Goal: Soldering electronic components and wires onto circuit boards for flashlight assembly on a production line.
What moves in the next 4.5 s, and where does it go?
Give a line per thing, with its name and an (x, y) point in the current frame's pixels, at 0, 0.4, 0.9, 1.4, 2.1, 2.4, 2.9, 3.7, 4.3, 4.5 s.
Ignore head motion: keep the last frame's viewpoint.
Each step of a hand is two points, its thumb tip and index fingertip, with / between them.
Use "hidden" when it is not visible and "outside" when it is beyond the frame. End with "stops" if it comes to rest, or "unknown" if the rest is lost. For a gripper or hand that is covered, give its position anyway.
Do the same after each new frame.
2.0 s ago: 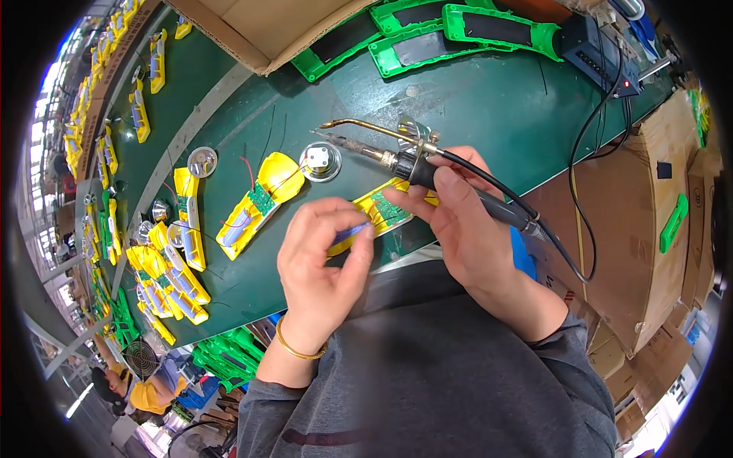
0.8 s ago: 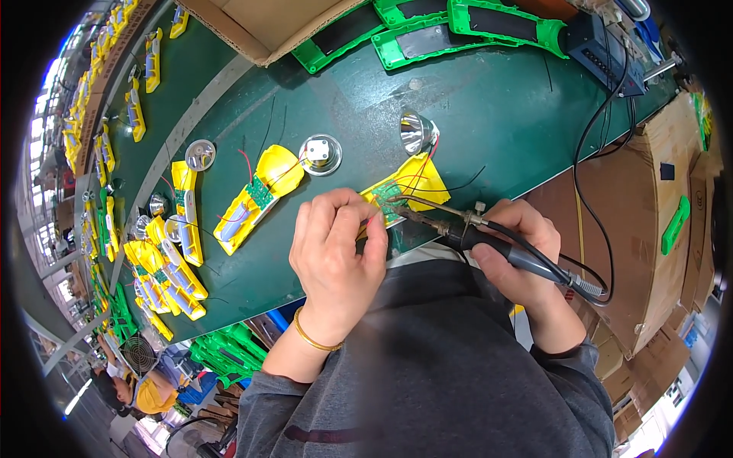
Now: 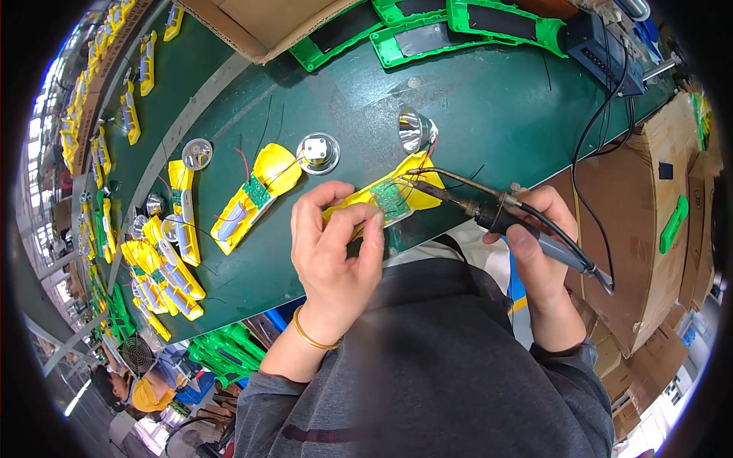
soldering iron with solder feed tube: (502, 221) (489, 228) (483, 234) (486, 232) (486, 235) (484, 236) (485, 236) (444, 166) (425, 160) (424, 160)
right hand: (502, 232)/(512, 215) (492, 238)/(504, 225) (483, 244)/(500, 228) (492, 241)/(502, 227) (488, 244)/(498, 230) (485, 245)/(495, 231) (485, 245)/(498, 231) (461, 171)/(454, 156) (445, 161)/(435, 149) (444, 161)/(435, 149)

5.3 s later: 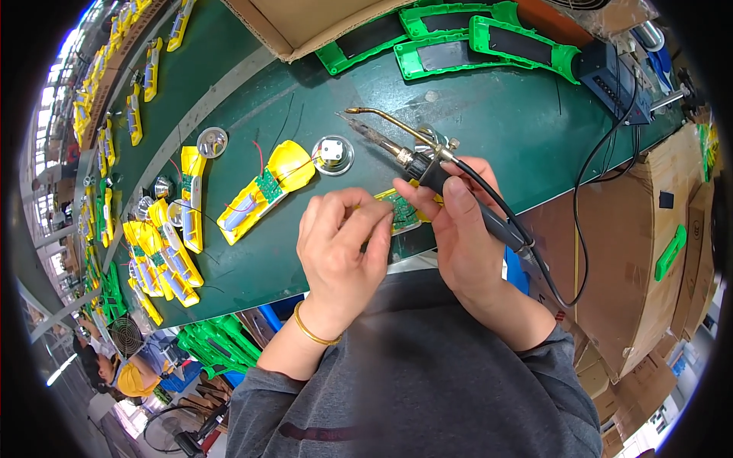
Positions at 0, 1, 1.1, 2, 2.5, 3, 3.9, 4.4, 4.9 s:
soldering iron with solder feed tube: (435, 176) (485, 201) (498, 207) (488, 200) (474, 194) (456, 188) (474, 187) (520, 227) (490, 251)
yellow flashlight housing with battery and circuit board: (397, 211) (399, 209) (398, 207) (397, 209) (395, 210) (384, 217) (384, 217) (384, 217) (399, 208)
left hand: (379, 218)/(381, 208) (383, 223)/(383, 216) (381, 221)/(381, 213) (389, 220)/(389, 211) (387, 227)/(388, 214) (264, 211)/(253, 205) (270, 210)/(265, 200) (318, 244)/(306, 233) (389, 227)/(387, 221)
right hand: (456, 179)/(445, 167) (505, 218)/(499, 194) (512, 225)/(508, 198) (513, 211)/(504, 189) (494, 202)/(487, 184) (477, 193)/(470, 176) (492, 193)/(486, 177) (533, 243)/(531, 218) (491, 265)/(507, 247)

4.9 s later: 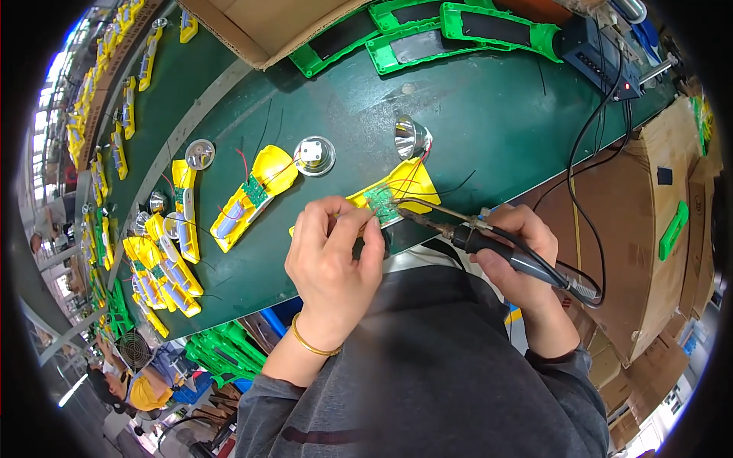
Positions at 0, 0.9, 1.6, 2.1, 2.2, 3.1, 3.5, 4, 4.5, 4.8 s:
soldering iron with solder feed tube: (475, 240) (487, 238) (477, 245) (475, 247) (477, 247) (498, 212) (499, 212) (499, 212) (474, 216) (461, 207)
right hand: (477, 254)/(493, 235) (490, 251)/(504, 232) (479, 258)/(496, 241) (477, 261)/(495, 243) (476, 262)/(495, 242) (514, 222)/(510, 201) (510, 224)/(512, 206) (515, 221)/(511, 202) (488, 223)/(491, 204) (462, 216)/(473, 201)

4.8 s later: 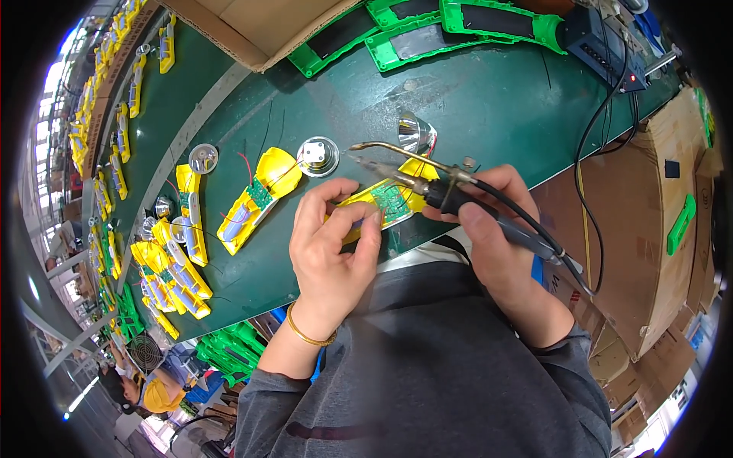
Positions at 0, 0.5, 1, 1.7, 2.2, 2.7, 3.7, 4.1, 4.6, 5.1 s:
soldering iron with solder feed tube: (454, 199) (486, 231) (468, 237) (439, 191) (479, 169) (582, 167) (574, 148) (555, 150) (548, 132) (468, 127)
yellow flashlight housing with battery and circuit board: (385, 204) (386, 203) (386, 203) (387, 205) (385, 204) (354, 239) stops
green flashlight cover with solar panel: (418, 44) (418, 44) (418, 44) (418, 44) (418, 44) (418, 44) (351, 127) (365, 147) (358, 150) (378, 170)
left hand: (370, 218)/(368, 210) (372, 216)/(368, 208) (372, 215)/(369, 208) (369, 216)/(367, 211) (375, 236)/(376, 220) (346, 252)/(337, 222) (322, 187)/(319, 176) (327, 193)/(331, 183) (389, 222)/(384, 218) (306, 204)/(304, 196)
right hand: (455, 207)/(465, 192) (490, 241)/(506, 218) (474, 248)/(488, 232) (460, 201)/(453, 182) (508, 173)/(492, 160) (597, 176)/(587, 167) (595, 157)/(579, 141) (580, 160)/(560, 144) (573, 139)/(553, 121) (482, 118)/(473, 123)

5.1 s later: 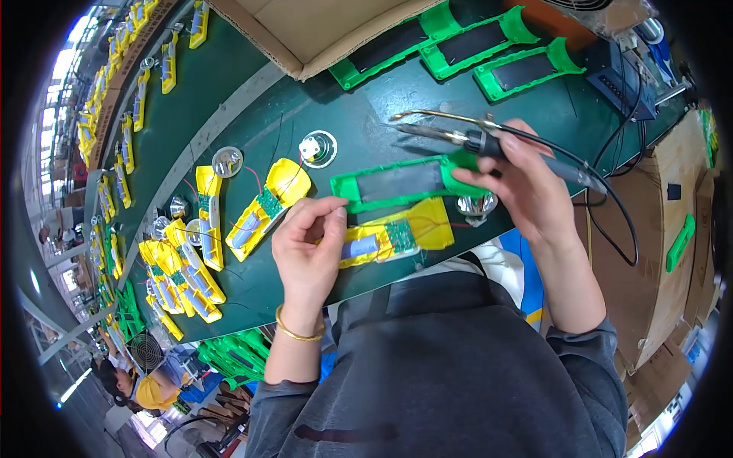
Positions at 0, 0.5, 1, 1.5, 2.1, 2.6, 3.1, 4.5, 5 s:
soldering iron with solder feed tube: (495, 145) (473, 190) (452, 201) (449, 203) (472, 193) (525, 168) (529, 167) (550, 185) (536, 184)
left hand: (340, 211)/(339, 202) (354, 218)/(354, 218) (359, 213)/(355, 214) (361, 208)/(357, 211) (363, 209)/(358, 213) (366, 211)/(362, 211) (422, 244)/(437, 231) (435, 193)/(427, 202) (438, 192)/(429, 202)
right hand: (507, 138)/(498, 142) (477, 197)/(486, 183) (459, 209)/(468, 195) (456, 212)/(466, 198) (478, 201)/(487, 187) (546, 169)/(532, 163) (547, 168)/(536, 161) (560, 191)/(563, 172) (544, 195)/(548, 174)

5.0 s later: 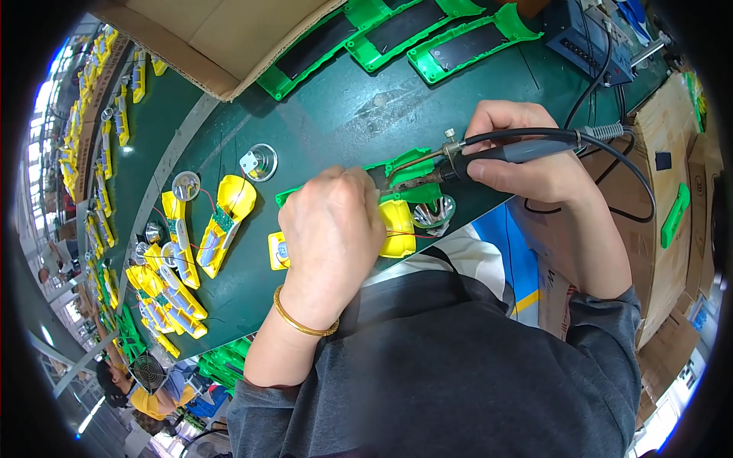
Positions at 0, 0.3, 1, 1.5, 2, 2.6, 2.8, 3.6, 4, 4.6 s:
soldering iron with solder feed tube: (464, 166) (481, 163) (476, 164) (488, 163) (483, 164) (485, 164) (513, 151) (440, 125) (454, 126) (474, 145)
left hand: (363, 190)/(356, 201) (366, 187)/(358, 197) (366, 187)/(358, 197) (370, 190)/(365, 194) (370, 190)/(367, 187) unknown
right hand: (474, 177)/(479, 152) (489, 173)/(494, 151) (486, 176)/(490, 155) (496, 167)/(502, 152) (492, 173)/(498, 152) (494, 173)/(499, 154) (524, 154)/(521, 141) (459, 125)/(446, 123) (476, 123)/(460, 123) (499, 145)/(480, 142)

